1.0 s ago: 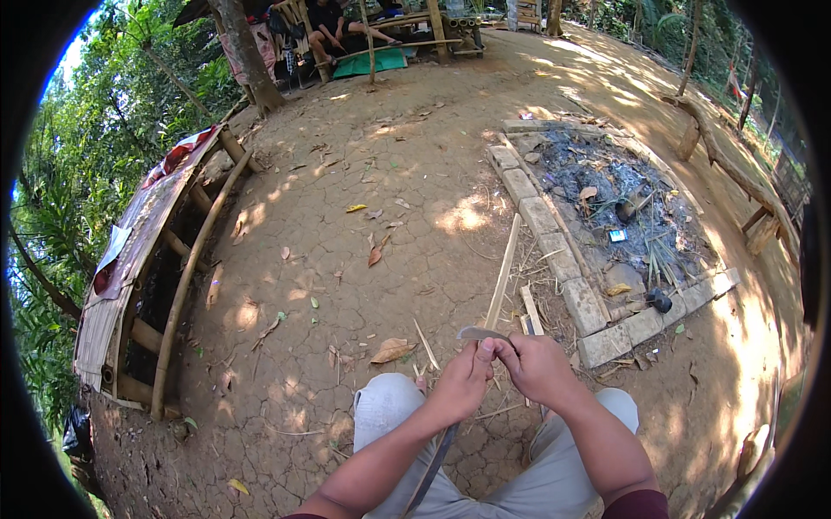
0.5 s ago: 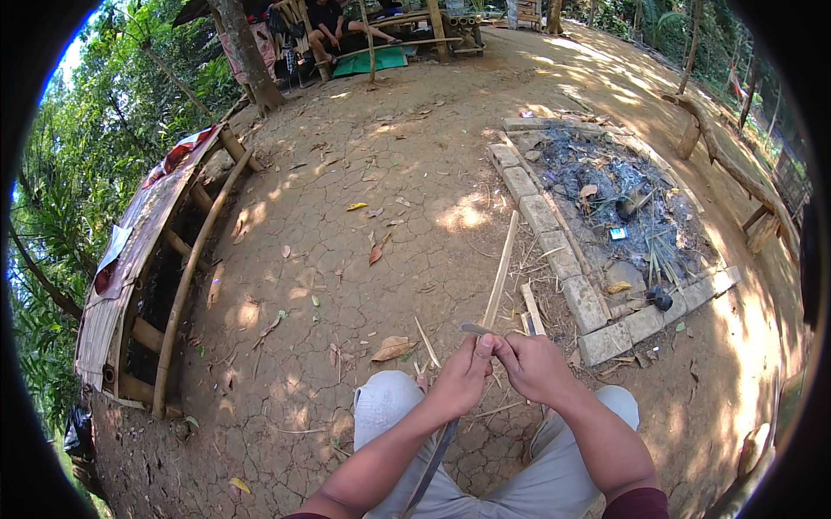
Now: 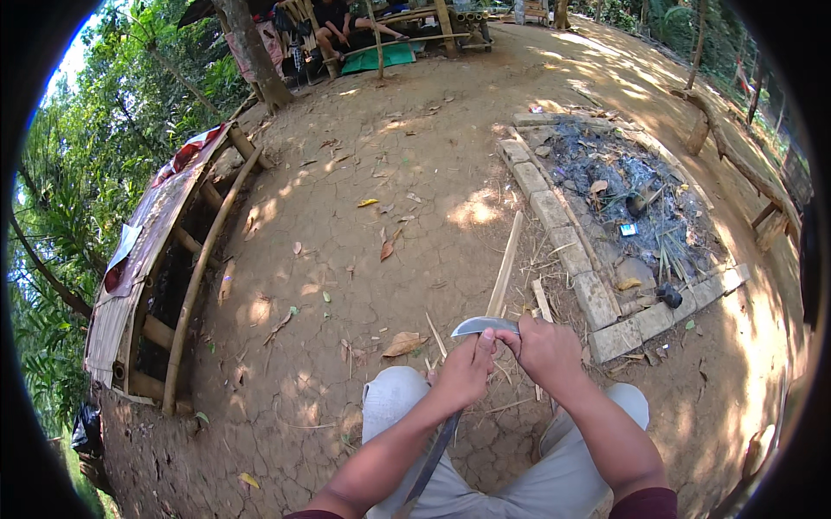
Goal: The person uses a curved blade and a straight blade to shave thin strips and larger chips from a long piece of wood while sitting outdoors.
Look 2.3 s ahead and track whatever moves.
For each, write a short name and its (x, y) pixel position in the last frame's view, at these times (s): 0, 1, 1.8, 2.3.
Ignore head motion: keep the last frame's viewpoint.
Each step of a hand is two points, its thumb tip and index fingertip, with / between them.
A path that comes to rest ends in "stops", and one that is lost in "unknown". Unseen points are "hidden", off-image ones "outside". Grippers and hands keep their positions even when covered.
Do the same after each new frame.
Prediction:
right hand: (498, 332)/(527, 335) (500, 330)/(524, 348) stops

